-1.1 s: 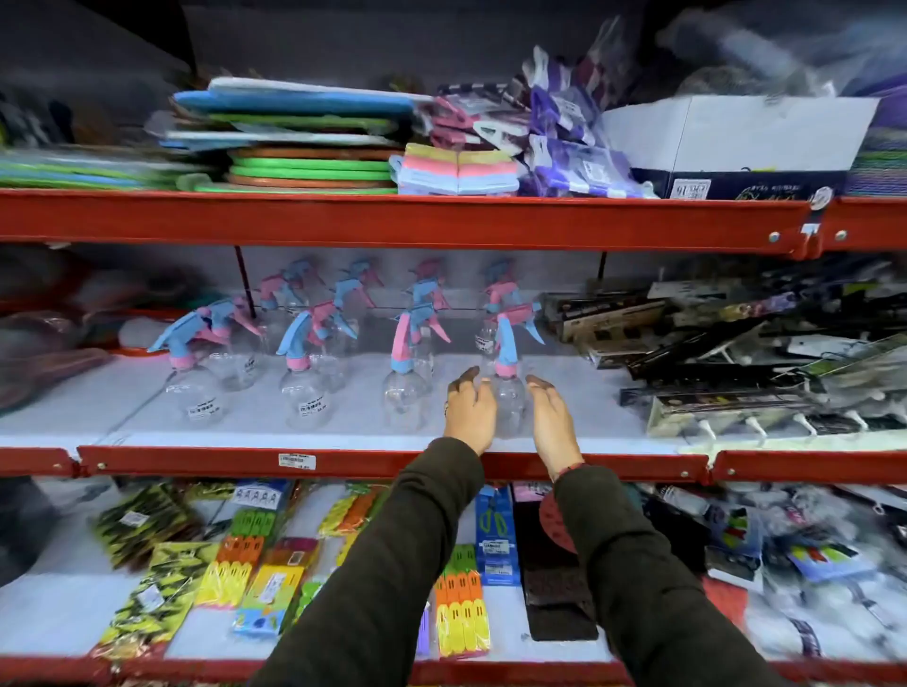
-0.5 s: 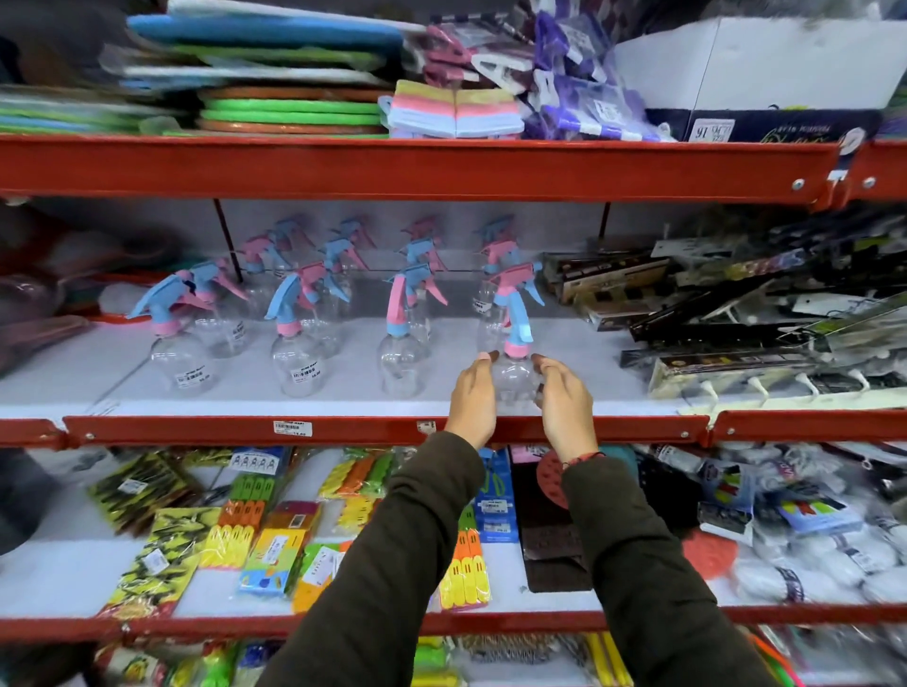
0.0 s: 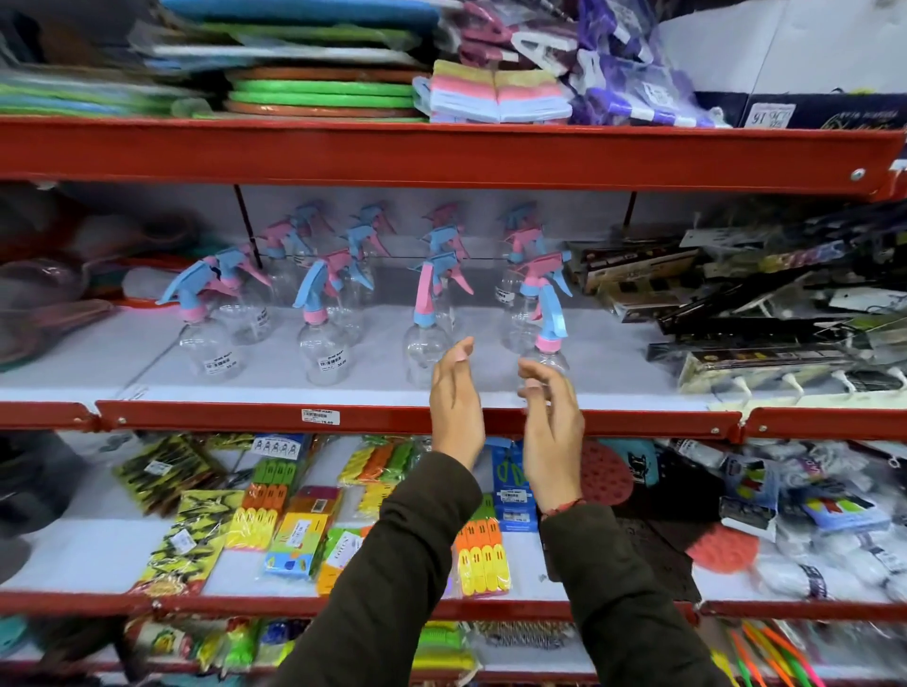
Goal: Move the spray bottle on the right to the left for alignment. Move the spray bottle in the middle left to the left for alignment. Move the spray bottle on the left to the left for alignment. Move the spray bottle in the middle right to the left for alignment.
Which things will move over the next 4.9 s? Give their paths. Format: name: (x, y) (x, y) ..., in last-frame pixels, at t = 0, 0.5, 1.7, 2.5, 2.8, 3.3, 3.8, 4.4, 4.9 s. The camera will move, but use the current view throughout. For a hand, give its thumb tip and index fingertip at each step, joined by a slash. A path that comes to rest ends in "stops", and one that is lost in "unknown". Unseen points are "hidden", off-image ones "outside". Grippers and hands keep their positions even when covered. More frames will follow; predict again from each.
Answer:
clear spray bottle with pink head: (425, 331) (425, 332) (418, 352) stops
clear spray bottle with blue head: (319, 329) (319, 329) (309, 328) (304, 346) stops
clear spray bottle with blue head: (200, 326) (200, 326) (200, 326) (200, 326) (198, 326) (173, 346) stops
left hand: (461, 353)/(478, 337) (390, 325)/(416, 328) (281, 323)/(313, 335) (166, 344)/(197, 328) (157, 329)/(186, 329) (114, 337)/(160, 339) (128, 353)/(159, 346) (110, 348)/(133, 333) (252, 360)/(280, 349)
right hand: (532, 383)/(517, 365) (443, 338)/(429, 329) (329, 343)/(322, 328) (249, 386)/(240, 364) (203, 345)/(218, 323) (187, 369)/(196, 348) (175, 365)/(189, 344) (177, 378)/(187, 346) (314, 357)/(319, 334)

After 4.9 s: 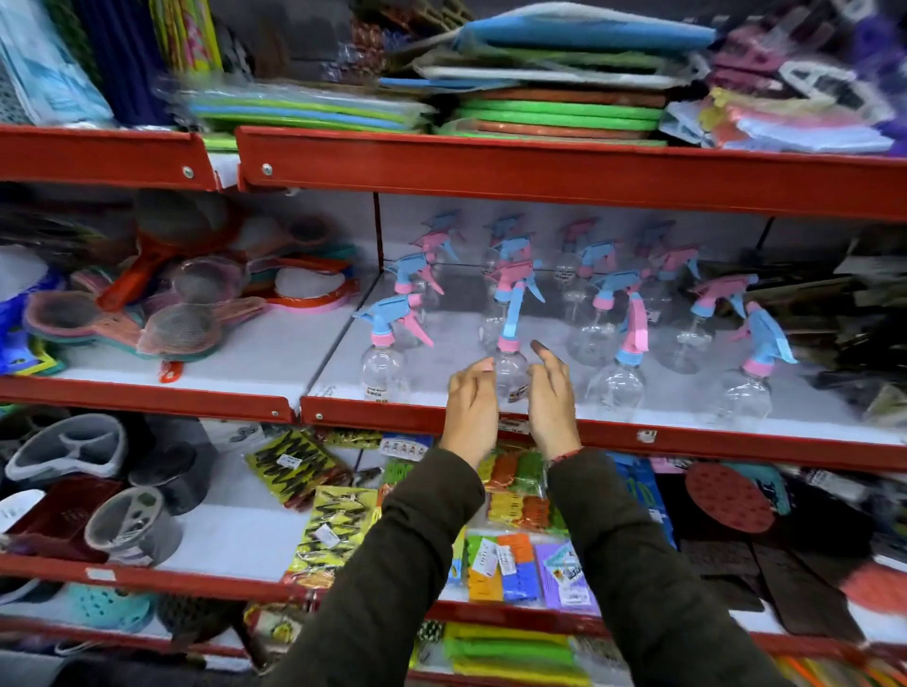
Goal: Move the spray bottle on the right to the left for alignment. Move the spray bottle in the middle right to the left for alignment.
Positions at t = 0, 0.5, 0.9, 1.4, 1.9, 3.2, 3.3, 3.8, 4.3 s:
left hand: (482, 369)/(495, 358) (484, 356)/(502, 351) (490, 364)/(492, 354) (573, 386)/(572, 372) (623, 378)/(608, 366) (762, 403)/(752, 382) (774, 401)/(756, 383) (770, 385)/(737, 370) (783, 396)/(741, 374)
right hand: (532, 368)/(526, 345) (540, 385)/(526, 362) (535, 386)/(528, 361) (651, 410)/(641, 378) (672, 388)/(644, 367) (808, 415)/(790, 383) (796, 400)/(774, 374) (818, 422)/(792, 394) (811, 422)/(794, 387)

